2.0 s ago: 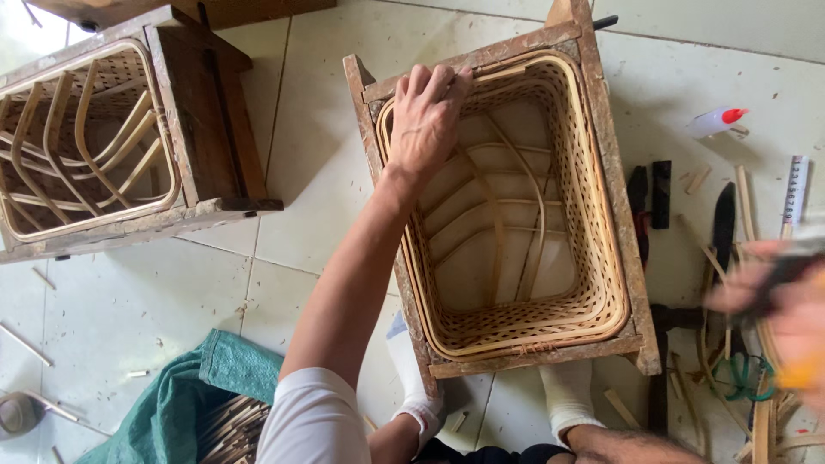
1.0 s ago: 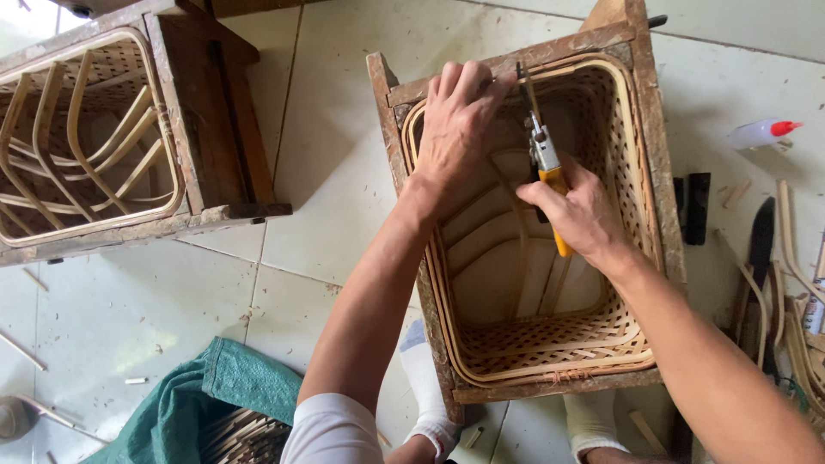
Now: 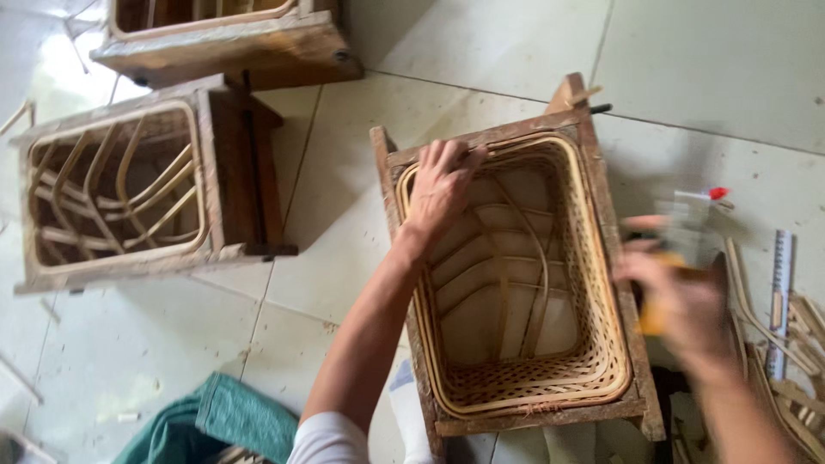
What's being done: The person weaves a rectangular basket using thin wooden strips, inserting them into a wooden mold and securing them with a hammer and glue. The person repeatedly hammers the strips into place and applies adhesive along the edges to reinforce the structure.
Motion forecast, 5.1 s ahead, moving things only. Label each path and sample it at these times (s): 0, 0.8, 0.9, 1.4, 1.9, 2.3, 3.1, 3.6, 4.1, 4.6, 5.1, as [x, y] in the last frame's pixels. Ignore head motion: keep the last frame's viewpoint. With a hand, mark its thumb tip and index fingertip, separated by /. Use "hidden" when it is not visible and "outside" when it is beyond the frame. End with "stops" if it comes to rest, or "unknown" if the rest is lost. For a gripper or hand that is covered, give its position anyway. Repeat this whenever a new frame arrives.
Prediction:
yellow-handled pruning shears: [670, 264] [764, 302] stops
left hand: [464, 178]/[482, 150] [486, 169]/[489, 156] [484, 173]/[487, 156] [483, 178]/[480, 159] [488, 176]/[492, 161] [487, 176]/[491, 166] [479, 185]/[483, 177] [483, 181]/[482, 177] [494, 189]/[489, 185] [488, 197]/[482, 189] [487, 186]/[489, 175]
right hand: [629, 261]/[626, 252] [547, 195]/[534, 196] [497, 160]/[497, 176] [494, 155]/[495, 161] [502, 152]/[507, 159] [500, 158]/[505, 159] [547, 176]/[583, 139] [618, 333]/[607, 320] [611, 394]/[612, 389] [558, 402]/[552, 400] [472, 413]/[470, 406]

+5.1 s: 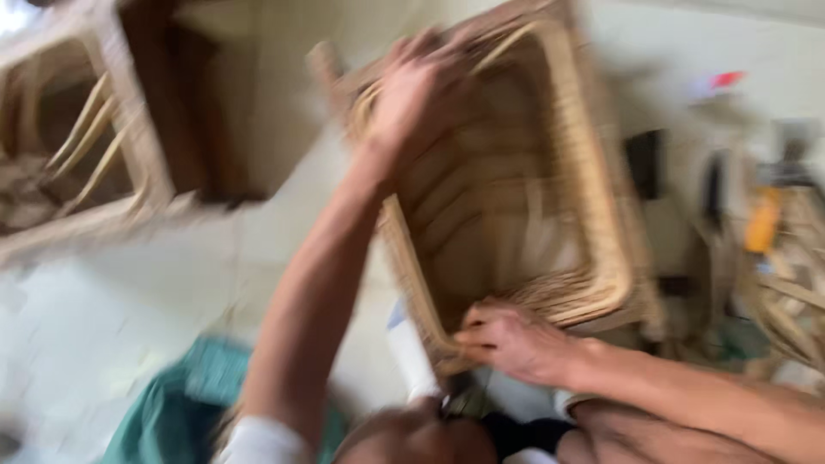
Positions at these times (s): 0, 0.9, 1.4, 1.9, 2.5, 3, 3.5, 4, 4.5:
wooden mold with woven basket: [496, 193] [484, 185] [483, 180] [483, 186] [491, 184] stops
hammer: [673, 316] [707, 337] [594, 361] [637, 370] [697, 345] [660, 281] [632, 272] [507, 321] [504, 325]
left hand: [466, 81]/[467, 67] [460, 82]/[451, 76] [458, 85]/[446, 80] [459, 83]/[450, 79] [470, 81]/[468, 72] [475, 86]/[468, 79] [473, 84]/[463, 81] [457, 92]/[452, 85] [454, 87]/[449, 75]
right hand: [468, 346]/[465, 339] [699, 354]/[713, 348] [580, 392]/[556, 341] [639, 381]/[620, 332] [697, 362]/[696, 327] [671, 308]/[672, 265] [646, 302]/[637, 260] [516, 340]/[510, 312] [508, 343]/[503, 305]

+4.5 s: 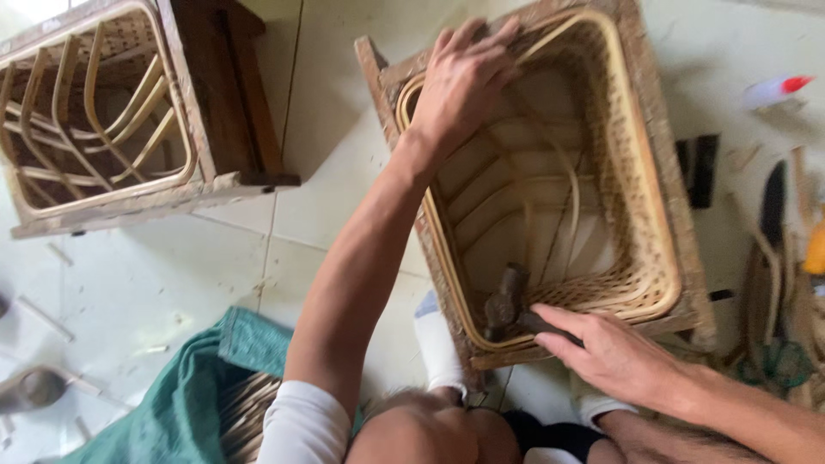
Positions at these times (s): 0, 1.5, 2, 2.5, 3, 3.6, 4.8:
wooden mold with woven basket: [536, 180] [551, 186] [551, 181] [549, 188] [554, 194] [559, 192] [548, 201]
hammer: [541, 322] [765, 7] [676, 60] [667, 84] stops
left hand: [507, 74]/[502, 62] [489, 79]/[493, 65] [488, 86]/[490, 68] [486, 88]/[497, 68] [497, 83]/[496, 68] [487, 90]/[498, 69] [485, 80]/[481, 72]
right hand: [546, 340]/[541, 302] outside [652, 48]/[664, 24] [464, 163]/[471, 147] [405, 107]/[449, 67] [435, 179]/[441, 161] [429, 220]/[422, 213]

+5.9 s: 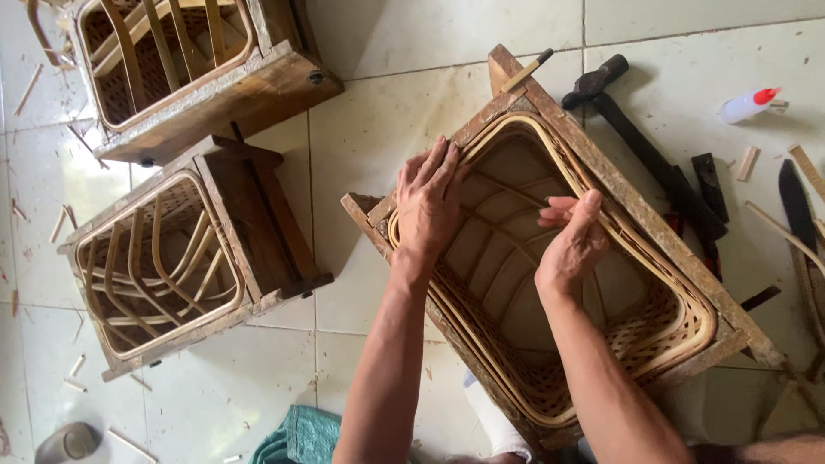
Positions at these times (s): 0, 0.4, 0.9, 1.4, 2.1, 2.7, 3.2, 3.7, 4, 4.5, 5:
wooden mold with woven basket: [548, 271] [509, 270] [492, 276] [481, 263] [530, 269] [530, 267] [535, 266] [533, 268] [533, 272] [539, 266] [535, 273]
bent wooden strip: hidden hidden hidden outside outside [625, 210] [614, 229] [607, 236] [619, 263] [603, 223] [597, 226]
left hand: [464, 168]/[458, 144] [444, 168]/[438, 148] [424, 176]/[416, 155] [422, 174]/[415, 160] [459, 167]/[462, 146] [458, 167]/[453, 143] [460, 171]/[455, 141] [449, 187]/[471, 143] [448, 190]/[472, 144] [558, 223]/[547, 174] [536, 199]/[535, 177]
right hand: [598, 196]/[555, 205] [511, 179]/[495, 166] outside outside outside [534, 123]/[517, 100] [510, 158]/[495, 136] [491, 180]/[482, 163] [500, 198]/[489, 169] [648, 253]/[661, 202] [646, 284]/[669, 224]

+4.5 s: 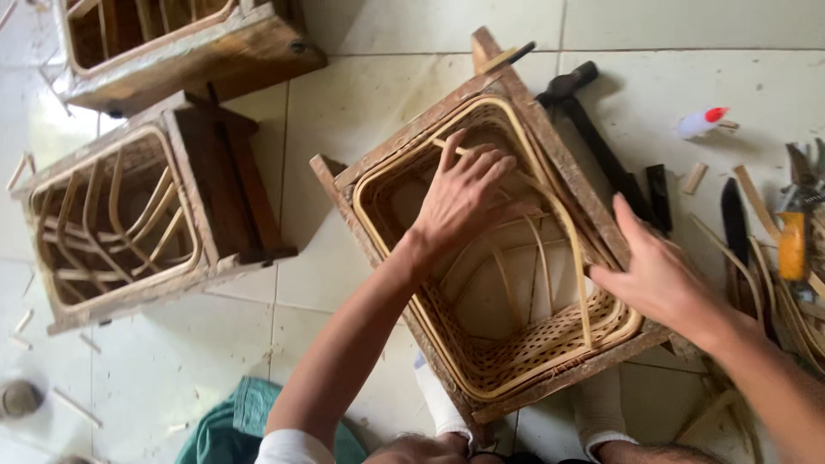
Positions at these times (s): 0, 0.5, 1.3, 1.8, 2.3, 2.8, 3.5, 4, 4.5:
wooden mold with woven basket: [496, 245] [495, 253] [470, 262] [509, 248] [459, 263] [462, 259] [503, 220] [505, 223] [510, 233]
hammer: [596, 144] [596, 144] [596, 144] [615, 22] [366, 230] [426, 142] [416, 188] [446, 263] [434, 294]
bent wooden strip: [557, 206] [554, 211] [475, 161] stops
left hand: [517, 205]/[510, 156] [501, 181]/[502, 159] [361, 237]/[329, 240] [377, 241]/[311, 211] [346, 242]/[295, 216] [368, 233]/[336, 218] [366, 242]/[341, 231] [376, 252]/[348, 251] [382, 243]/[352, 232]
right hand: [596, 237]/[613, 190] [595, 269]/[623, 214] [647, 159]/[630, 139] [601, 109]/[617, 82] [360, 246]/[346, 218] [411, 152]/[411, 147] [397, 193]/[398, 182] [440, 229]/[421, 243] [417, 298]/[421, 305]

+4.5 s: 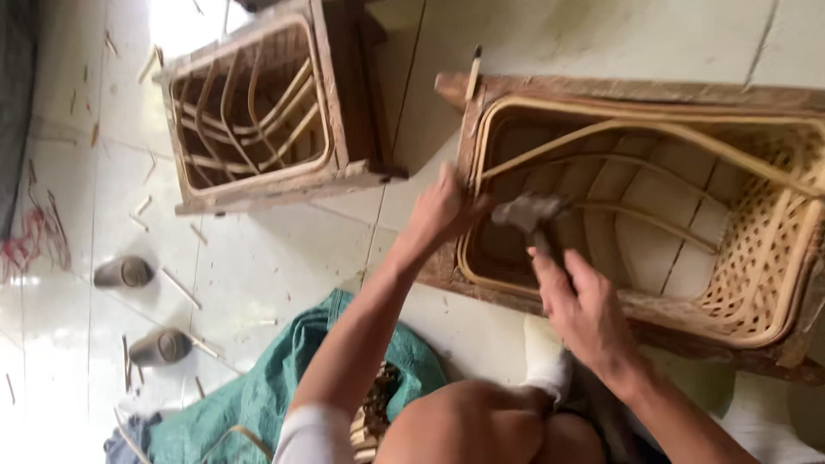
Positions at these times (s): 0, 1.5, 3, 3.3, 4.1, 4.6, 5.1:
wooden mold with woven basket: [644, 219] [598, 207] [565, 193] [584, 200] [561, 199] [577, 202] [590, 204]
hammer: [554, 271] [612, 234] [784, 374] stops
bent wooden strip: hidden hidden outside outside outside outside [655, 174]
left hand: [487, 205]/[453, 187] [450, 235]/[435, 227] [579, 324]/[593, 273] [597, 333]/[612, 277] [452, 220]/[420, 205] [448, 205]/[420, 191] [446, 209]/[416, 188]
right hand: [537, 271]/[532, 279] [618, 251]/[623, 258] outside outside outside outside [470, 141]/[445, 127]

